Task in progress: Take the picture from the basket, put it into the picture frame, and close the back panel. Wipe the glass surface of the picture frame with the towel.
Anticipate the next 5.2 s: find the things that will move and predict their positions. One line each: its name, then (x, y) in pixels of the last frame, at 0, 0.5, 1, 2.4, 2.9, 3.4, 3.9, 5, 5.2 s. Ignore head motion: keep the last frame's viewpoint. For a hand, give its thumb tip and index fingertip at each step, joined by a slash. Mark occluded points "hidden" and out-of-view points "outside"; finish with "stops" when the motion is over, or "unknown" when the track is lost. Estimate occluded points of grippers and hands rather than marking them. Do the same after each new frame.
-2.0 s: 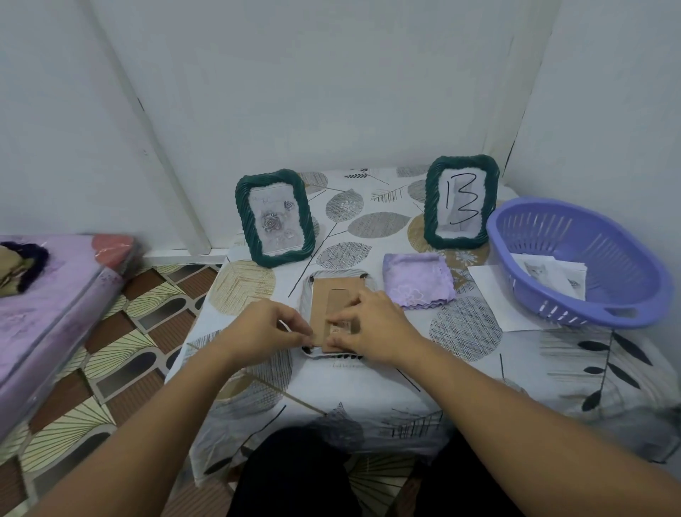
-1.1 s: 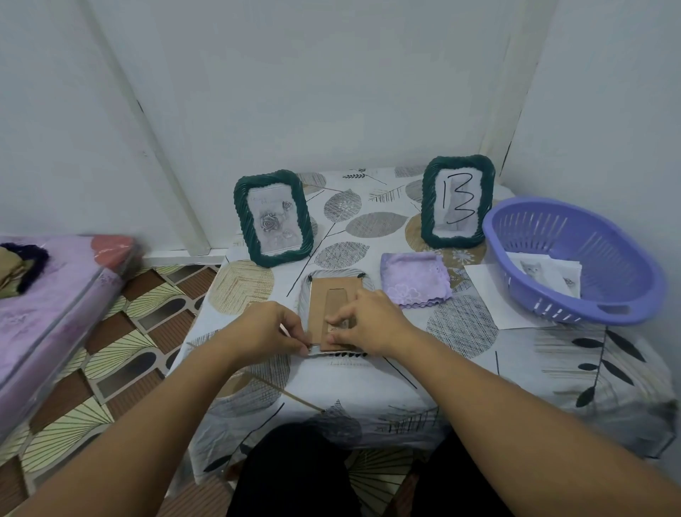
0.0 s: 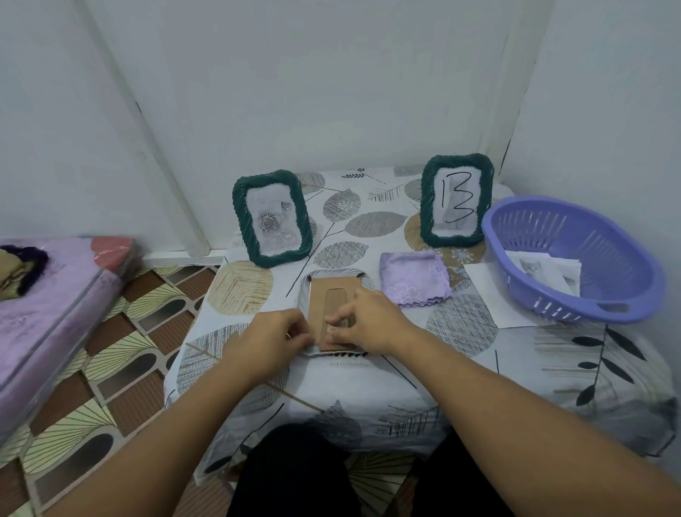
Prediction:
grey picture frame: (332, 310) (333, 302) (335, 309) (335, 312) (336, 311) (338, 308) (337, 282) (345, 299) (335, 298)
left hand: (312, 338)/(306, 339) (331, 320)/(339, 316) (338, 331)/(335, 319) (337, 332)/(334, 322) (302, 305)/(294, 304) (301, 310)/(301, 312) (338, 288)/(338, 268) (320, 298)/(330, 292) (313, 297)/(320, 292)
right hand: (321, 336)/(323, 317) (331, 335)/(331, 320) (357, 344)/(354, 330) (367, 340)/(367, 338) (362, 326)/(366, 328) (360, 301)/(359, 317) (337, 239)/(338, 256) (387, 270)/(374, 274) (406, 268)/(402, 264)

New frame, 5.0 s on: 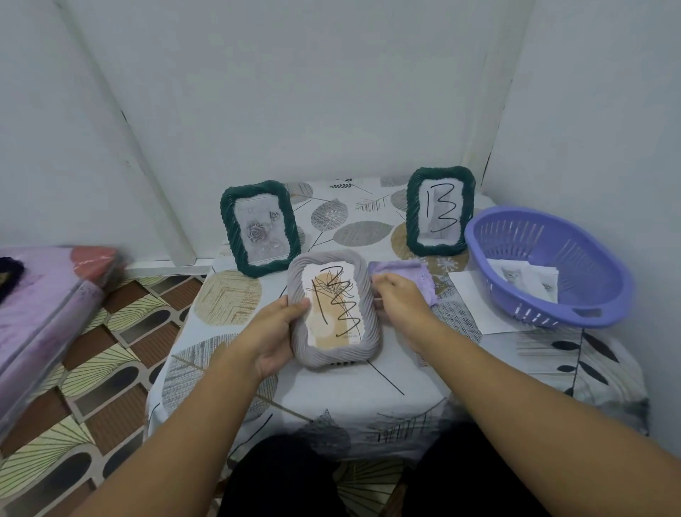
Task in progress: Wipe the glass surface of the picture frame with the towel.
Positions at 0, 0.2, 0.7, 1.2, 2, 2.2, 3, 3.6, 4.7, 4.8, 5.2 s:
grey picture frame: (333, 308) (324, 307) (324, 306) (326, 305) (324, 305) (325, 305) (321, 305) (323, 304) (318, 307) stops
purple towel: (411, 277) (411, 277) (399, 276) (384, 281) (324, 271) (302, 277) (275, 298) (273, 281) (285, 299) stops
right hand: (374, 279)/(361, 283) (393, 276)/(389, 273) (382, 300)/(387, 299) (380, 304)/(383, 284) (335, 272)/(332, 274) (322, 275)/(312, 274) (310, 290)/(303, 287) (311, 271)/(309, 269) (312, 293)/(313, 290) (314, 295)/(311, 292) (312, 297)/(312, 296)

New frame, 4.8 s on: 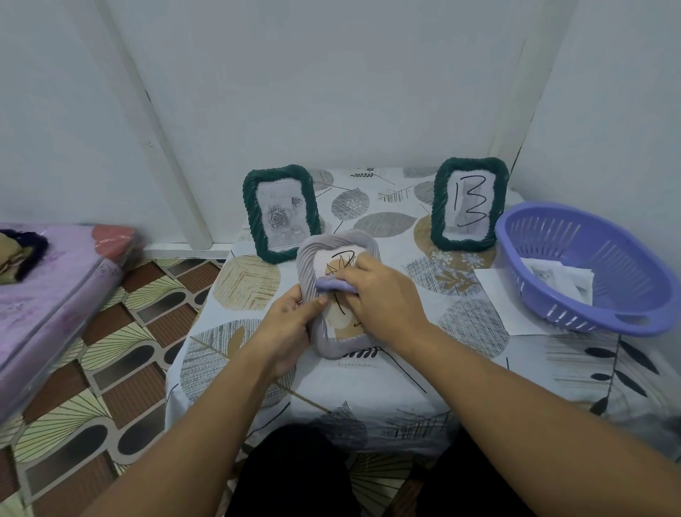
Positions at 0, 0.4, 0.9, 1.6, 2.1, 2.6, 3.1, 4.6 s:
purple towel: (335, 285) (333, 288) (332, 296) (337, 299) (338, 306) (341, 318) (339, 316) (356, 252)
left hand: (325, 302)/(332, 286) (323, 304)/(330, 290) (323, 310)/(329, 291) (322, 320)/(324, 298) stops
right hand: (336, 284)/(333, 281) (334, 286)/(334, 285) (333, 295)/(333, 295) (336, 295)/(337, 297) (340, 303)/(339, 305) (341, 318)/(342, 317) (336, 316)/(339, 315) (354, 252)/(352, 259)

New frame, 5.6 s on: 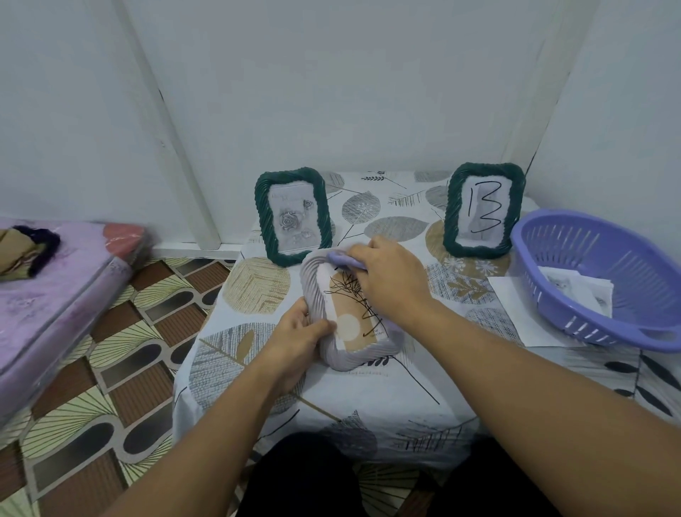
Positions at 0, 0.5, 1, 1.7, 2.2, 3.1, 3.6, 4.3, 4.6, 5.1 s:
purple towel: (347, 260) (338, 269) (346, 260) (341, 268) (359, 259) (354, 278) (363, 266) (360, 273) (359, 273) (351, 287)
right hand: (351, 258)/(347, 256) (349, 266)/(339, 265) (354, 256)/(345, 257) (348, 265)/(343, 267) (359, 254)/(351, 256) (357, 276)/(353, 282) (367, 262)/(359, 268) (362, 269)/(357, 276) (361, 270)/(356, 276) (351, 282)/(348, 288)

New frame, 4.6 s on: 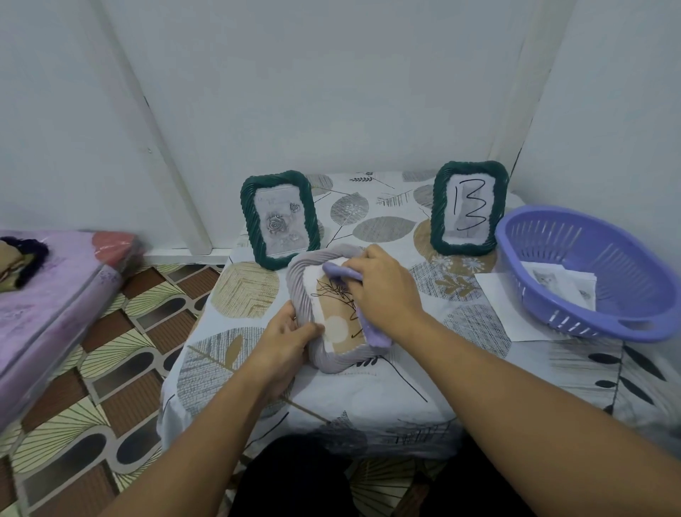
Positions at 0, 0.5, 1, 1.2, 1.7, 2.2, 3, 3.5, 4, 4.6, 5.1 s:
purple towel: (345, 274) (337, 288) (348, 279) (356, 276) (367, 274) (353, 287) (363, 277) (355, 291) (359, 294) (363, 295) (365, 294)
right hand: (347, 271)/(342, 276) (337, 283)/(335, 289) (349, 276)/(347, 283) (352, 274)/(353, 282) (361, 270)/(364, 280) (354, 285)/(352, 290) (357, 273)/(360, 284) (352, 288)/(351, 292) (357, 291)/(355, 295) stops

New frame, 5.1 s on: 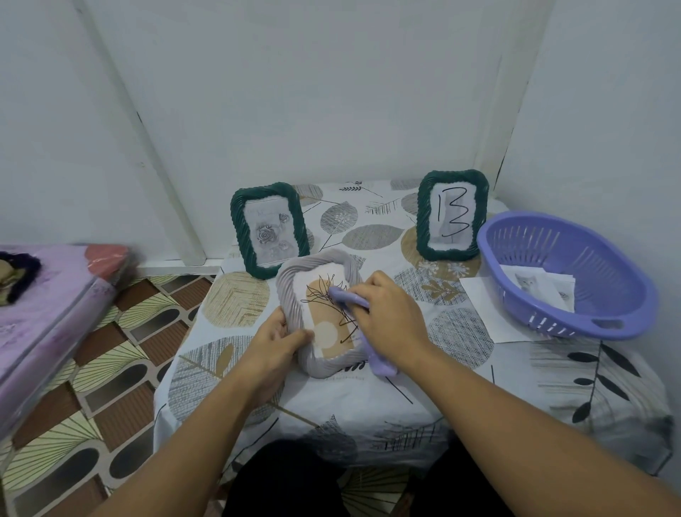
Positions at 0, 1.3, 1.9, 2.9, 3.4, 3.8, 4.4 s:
purple towel: (351, 301) (350, 303) (353, 300) (350, 317) (351, 317) (354, 316) (355, 313)
right hand: (348, 297)/(345, 300) (351, 301)/(349, 305) (357, 297)/(356, 302) (344, 312)/(346, 319) (344, 311)/(344, 317) stops

